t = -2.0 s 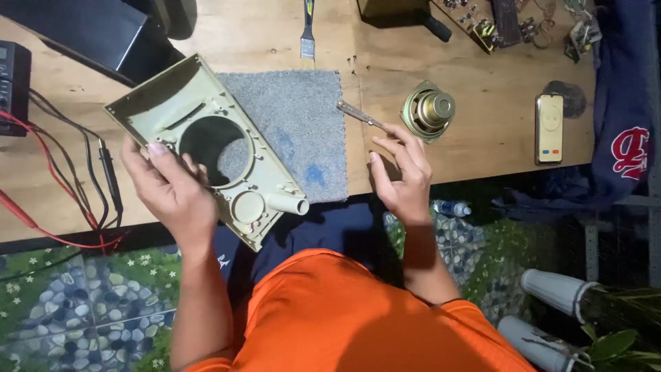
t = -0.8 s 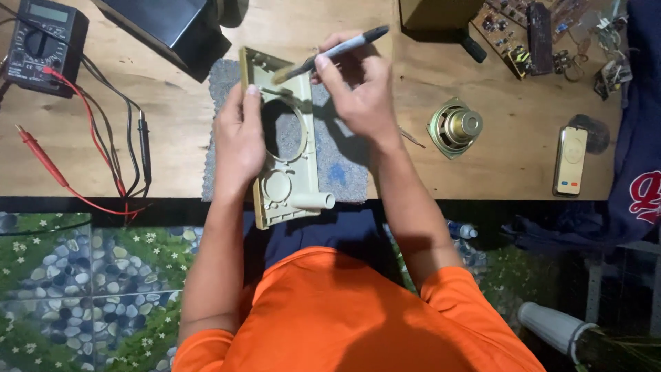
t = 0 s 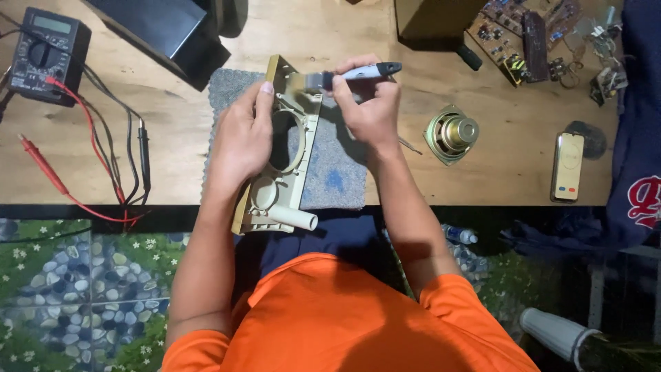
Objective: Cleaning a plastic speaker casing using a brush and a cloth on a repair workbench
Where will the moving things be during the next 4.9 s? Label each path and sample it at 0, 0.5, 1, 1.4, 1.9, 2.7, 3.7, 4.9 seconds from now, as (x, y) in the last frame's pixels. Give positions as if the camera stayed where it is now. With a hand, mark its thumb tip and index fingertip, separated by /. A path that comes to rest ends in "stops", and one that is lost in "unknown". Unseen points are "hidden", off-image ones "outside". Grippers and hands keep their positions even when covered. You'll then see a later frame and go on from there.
beige plastic speaker front panel: (281, 147) (289, 144) (287, 146) (288, 145) (294, 149) (297, 153) (302, 154) (302, 149)
small gray-handled paintbrush: (344, 75) (345, 81) (355, 87) (357, 92) (372, 90) (377, 102) (377, 112) (379, 115)
left hand: (265, 84)/(282, 108) (279, 78)/(286, 79) (291, 79)/(290, 78) (287, 82)/(286, 80) (306, 85)/(299, 82) (307, 92)/(300, 87) (315, 94)/(306, 84) (305, 78)/(305, 84)
right hand: (335, 79)/(338, 73) (331, 81)/(335, 79) (342, 90)/(349, 86) (339, 97)/(346, 92) (360, 91)/(364, 86) (367, 101)/(368, 97) (364, 110)/(366, 110) (365, 112)/(368, 112)

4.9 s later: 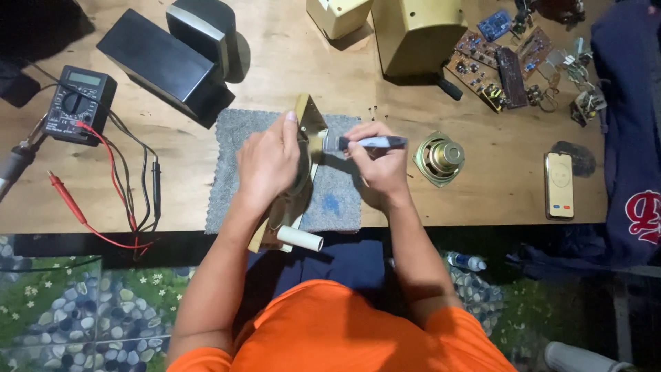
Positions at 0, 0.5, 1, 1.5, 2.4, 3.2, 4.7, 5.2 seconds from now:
right hand: (349, 141)/(352, 141) (351, 131)/(355, 131) (347, 133)/(350, 134) (356, 128)/(355, 132) (341, 143)/(340, 146) (336, 135)/(336, 136) (346, 139)/(339, 138) (352, 133)/(347, 134)

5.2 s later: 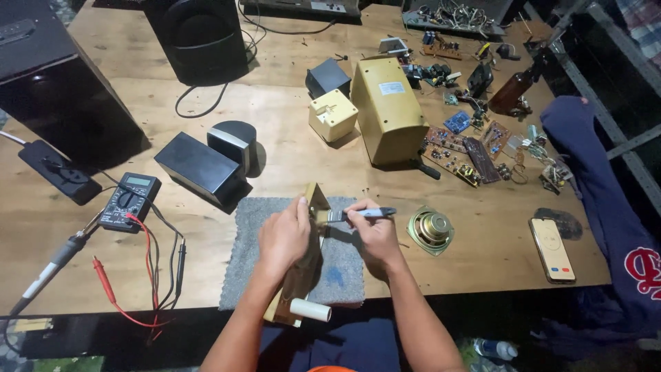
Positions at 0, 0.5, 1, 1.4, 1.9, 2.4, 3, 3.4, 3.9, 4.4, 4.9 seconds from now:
small gray-handled paintbrush: (354, 214) (359, 213) (353, 215) (354, 212) (356, 210) (367, 196) (352, 209) (356, 209) (354, 210) (357, 207) (366, 193)
right hand: (348, 212)/(344, 213) (352, 210)/(347, 210) (346, 213)/(341, 213) (346, 210)/(343, 210) (347, 208)/(345, 207) (358, 195)/(352, 194) (340, 208)/(340, 207) (343, 206)/(342, 205) (344, 209)/(344, 207) (354, 201)/(346, 203) (362, 188)/(354, 190)

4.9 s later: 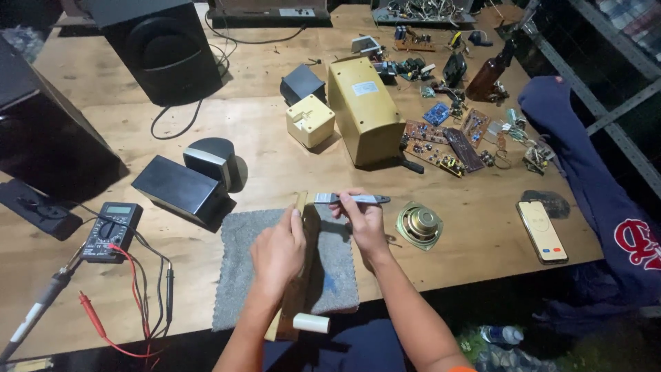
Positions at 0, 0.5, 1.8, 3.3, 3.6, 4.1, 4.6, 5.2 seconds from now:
small gray-handled paintbrush: (348, 198) (339, 211) (346, 213) (347, 212) (343, 210) (340, 218) (348, 215) (343, 209)
right hand: (344, 194)/(336, 196) (329, 210)/(324, 208) (335, 210)/(330, 208) (338, 208)/(332, 212) (334, 207)/(330, 208) (330, 217)/(327, 219) (342, 212)/(337, 214) (335, 207)/(328, 206)

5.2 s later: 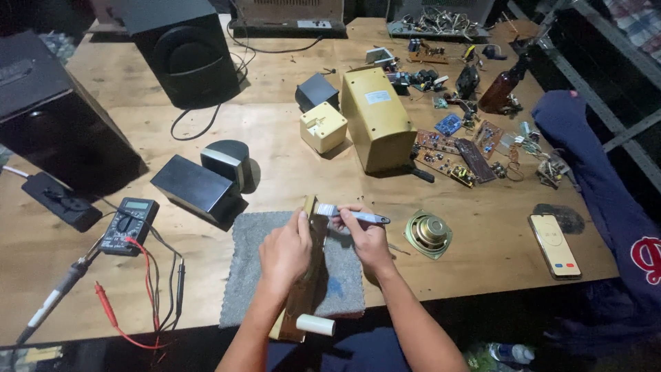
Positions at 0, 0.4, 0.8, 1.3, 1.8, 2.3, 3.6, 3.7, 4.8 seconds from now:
beige plastic speaker front panel: (302, 269) (302, 268) (300, 268) (300, 270) (295, 271) (293, 270) (288, 221) (276, 215) (279, 232)
small gray-handled paintbrush: (351, 214) (355, 211) (353, 208) (349, 220) (346, 221) (344, 227) (348, 234) (333, 253) (335, 267)
left hand: (302, 214)/(300, 213) (306, 216)/(304, 213) (302, 215)/(302, 213) (303, 214)/(302, 213) (297, 217)/(296, 215) (301, 214)/(298, 217) (260, 223)/(256, 192) (251, 220)/(247, 189) (251, 246)/(244, 213)
right hand: (343, 212)/(336, 210) (352, 206)/(344, 207) (348, 203)/(340, 204) (336, 217)/(332, 217) (336, 219)/(331, 220) (335, 223)/(331, 226) (337, 234)/(333, 227) (321, 249)/(316, 244) (324, 268)/(309, 259)

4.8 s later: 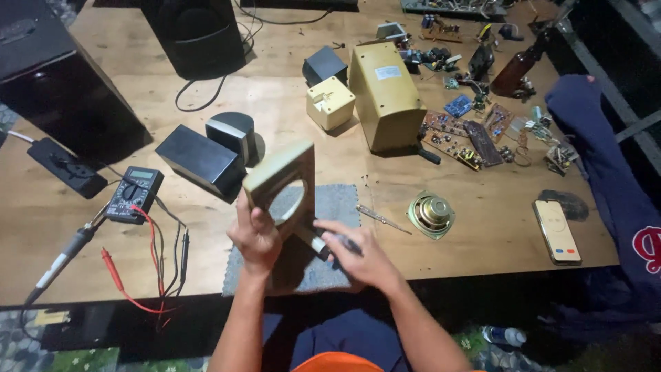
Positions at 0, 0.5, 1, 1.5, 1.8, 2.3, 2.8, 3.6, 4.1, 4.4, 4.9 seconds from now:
beige plastic speaker front panel: (285, 202) (286, 203) (289, 183) (295, 214) (289, 228) (279, 227) (281, 229) (276, 226) (281, 232) stops
small gray-handled paintbrush: (339, 239) (343, 240) (375, 216) (362, 223) (369, 219) (357, 221) (370, 211) (363, 208) (362, 219) (360, 211) (365, 209)
left hand: (257, 213)/(250, 181) (252, 231)/(256, 211) (243, 208)/(253, 221) (284, 209)/(255, 181) (283, 227)/(274, 211) (275, 214)/(280, 202) (284, 223)/(286, 205) (283, 218)/(277, 200) (282, 221)/(285, 207) (284, 218)/(285, 221) (269, 221)/(284, 203)
right hand: (328, 239)/(313, 230) (325, 240)/(325, 231) (353, 211)/(360, 214) (340, 217)/(351, 221) (358, 212)/(346, 206) (347, 219)/(345, 203) (363, 201)/(356, 192) (355, 201)/(350, 190) (355, 217)/(347, 205) (351, 206)/(345, 196) (355, 205)/(349, 194)

